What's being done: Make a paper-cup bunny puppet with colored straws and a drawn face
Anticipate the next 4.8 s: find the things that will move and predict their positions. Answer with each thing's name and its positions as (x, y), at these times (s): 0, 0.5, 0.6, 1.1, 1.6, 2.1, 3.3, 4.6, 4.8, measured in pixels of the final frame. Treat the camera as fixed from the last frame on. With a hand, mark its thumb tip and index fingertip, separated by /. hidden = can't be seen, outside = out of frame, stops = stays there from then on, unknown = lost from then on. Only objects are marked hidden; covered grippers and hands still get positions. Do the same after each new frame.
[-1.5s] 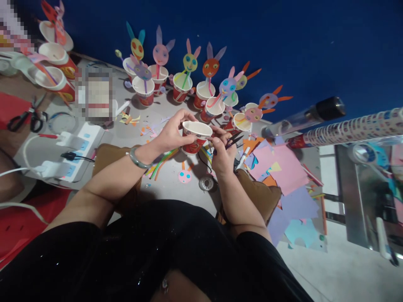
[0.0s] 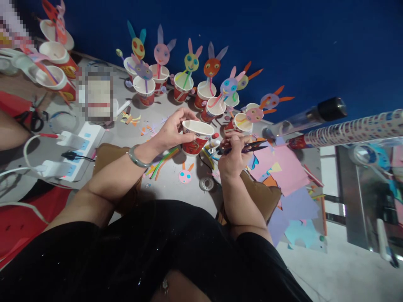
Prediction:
red paper cup: (196, 137) (197, 137) (197, 137) (198, 138) (199, 139) (201, 140) (206, 132) (194, 157) (193, 157)
small black thread snips: (247, 148) (234, 146) (229, 145) (225, 145) (223, 147) (224, 147) (196, 159) (221, 149) (221, 149)
left hand: (197, 138)/(194, 120) (196, 139)/(194, 119) (196, 139)/(195, 119) (196, 142)/(197, 121) (198, 145)/(199, 125) (199, 147)/(200, 127) (195, 136)/(193, 138) (192, 148)/(189, 150) (194, 147)/(193, 151)
right hand: (236, 133)/(237, 147) (218, 137)/(225, 147) (215, 138)/(221, 144) (209, 146)/(211, 137) (202, 149)/(209, 133) (202, 148)/(214, 130) (190, 155)/(189, 144) (206, 144)/(205, 143) (204, 144)/(205, 143)

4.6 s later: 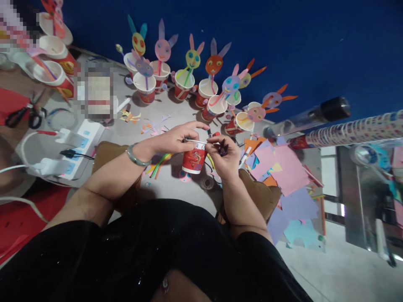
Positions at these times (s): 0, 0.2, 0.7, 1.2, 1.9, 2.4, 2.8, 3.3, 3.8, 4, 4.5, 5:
red paper cup: (195, 156) (194, 156) (210, 135) (207, 134) (204, 135) (205, 134) (205, 133) (205, 133) (205, 133) (204, 135) (203, 134) (200, 131)
small black thread snips: (222, 148) (222, 148) (219, 158) (219, 155) (220, 155) (224, 153) (222, 149) (223, 148) (223, 148) (223, 148) (224, 146) (212, 141)
left hand: (193, 147)/(190, 149) (195, 146)/(194, 150) (203, 147)/(202, 141) (200, 146)/(201, 145) (206, 153)/(210, 117) (206, 152)/(208, 115) (205, 150)/(208, 117) (204, 148)/(208, 119) (202, 148)/(207, 122) (196, 146)/(203, 137) (195, 142)/(196, 140) (196, 139)/(193, 136)
right hand: (207, 144)/(206, 142) (205, 143)/(207, 142) (208, 149)/(209, 149) (207, 147)/(208, 146) (206, 148)/(209, 144) (207, 144)/(221, 129) (205, 143)/(220, 127) (206, 143)/(217, 126) (206, 143)/(217, 126) (206, 143)/(216, 126) (210, 140)/(219, 127) (213, 143)/(210, 142)

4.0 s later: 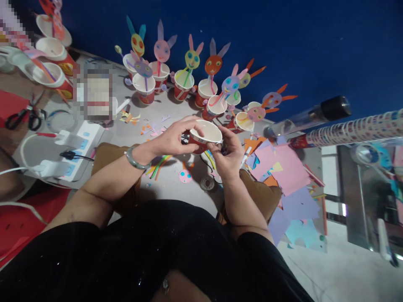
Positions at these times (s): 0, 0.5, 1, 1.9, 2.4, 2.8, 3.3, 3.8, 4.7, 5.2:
red paper cup: (204, 135) (202, 134) (200, 131) (198, 130) stops
small black thread snips: (222, 148) (224, 146) (212, 141) (208, 146) (207, 145) (207, 144) (205, 143) (205, 143) (203, 142) (202, 142)
left hand: (195, 147)/(202, 137) (195, 142)/(196, 141) (195, 140)/(193, 137) (193, 136)/(194, 134) (192, 135)/(193, 134) (193, 135)/(193, 136) (196, 135)/(192, 139) (196, 135)/(193, 138) (194, 134)/(193, 136) (193, 135)/(194, 138)
right hand: (205, 143)/(216, 127) (210, 140)/(218, 127) (213, 144)/(210, 142) (201, 146)/(202, 149) (201, 145)/(203, 148) (201, 144)/(203, 148) (200, 144)/(204, 147) (200, 143)/(203, 146) (201, 142)/(204, 147) (199, 143)/(201, 150)

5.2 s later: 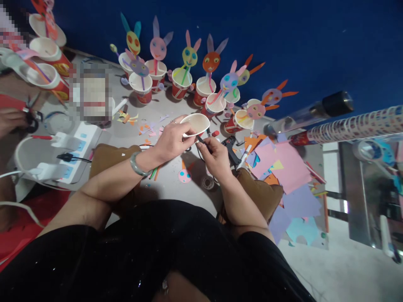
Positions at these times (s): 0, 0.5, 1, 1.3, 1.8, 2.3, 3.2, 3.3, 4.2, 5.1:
red paper cup: (195, 128) (194, 128) (193, 125) (192, 125) (191, 123) stops
left hand: (192, 134)/(192, 137) (192, 134)/(191, 135) (192, 132)/(191, 133) (192, 131)/(190, 133) (189, 129)/(188, 130) (189, 127)/(187, 128) (186, 128)/(187, 129) (186, 128)/(187, 129) (186, 127)/(188, 128) (189, 128)/(190, 129)
right hand: (197, 142)/(200, 149) (197, 141)/(200, 145) (198, 143)/(196, 143) (202, 141)/(201, 136) (205, 142)/(198, 135) (206, 143)/(199, 136) (203, 144)/(199, 136) (203, 143)/(202, 136) (201, 143)/(198, 137) (203, 140)/(203, 141)

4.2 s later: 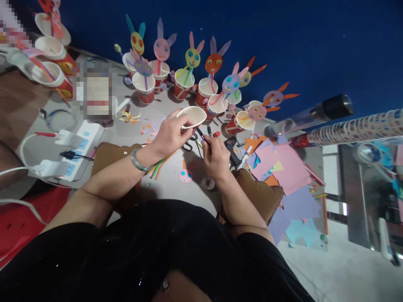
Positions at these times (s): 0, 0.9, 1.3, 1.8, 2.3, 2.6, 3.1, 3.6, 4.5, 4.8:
red paper cup: (192, 121) (193, 121) (192, 122) (195, 126) (195, 126) (195, 124) (195, 124) (198, 133) (197, 133) (196, 130)
small black thread snips: (203, 138) (203, 138) (205, 139) (208, 140) (209, 140) (209, 139) (209, 140) (222, 135) (212, 141) (213, 141)
left hand: (188, 127)/(190, 128) (191, 128)/(192, 129) (189, 125)/(189, 125) (193, 124)/(190, 125) (194, 125)/(191, 126) (193, 125)/(191, 126) (192, 127)/(191, 128) (195, 126)/(192, 129) (196, 129)/(193, 132) (196, 130)/(193, 131)
right hand: (203, 143)/(199, 137) (204, 140)/(204, 141) (205, 141)/(205, 142) (205, 143)/(205, 138) (208, 143)/(206, 138) (209, 142)/(206, 139) (208, 143)/(206, 140) (226, 141)/(220, 138) (210, 144)/(210, 141) (208, 144)/(209, 141)

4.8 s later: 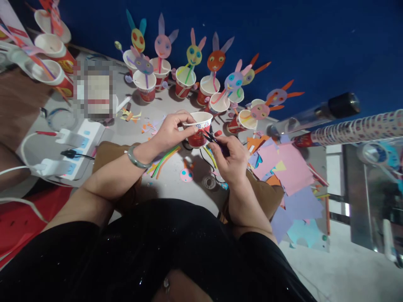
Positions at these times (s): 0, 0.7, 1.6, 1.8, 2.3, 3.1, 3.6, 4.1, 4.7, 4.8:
red paper cup: (198, 129) (198, 129) (199, 130) (199, 132) (202, 134) (200, 151) (199, 154) (199, 149) stops
small black thread snips: (215, 141) (215, 142) (216, 143) (222, 142) (216, 139) (221, 143) stops
left hand: (197, 129)/(194, 130) (197, 132)/(197, 132) (198, 131)/(197, 132) (199, 127)/(194, 133) (203, 128)/(200, 132) (202, 149)/(202, 147) (201, 153)/(201, 148) (202, 150)/(207, 137) (201, 152)/(195, 142) (201, 153)/(195, 145)
right hand: (210, 143)/(211, 141) (210, 143)/(210, 142) (211, 143)/(212, 144) (215, 142)/(217, 142) (211, 142)/(213, 140) (210, 143)/(213, 134) (207, 144)/(217, 147) stops

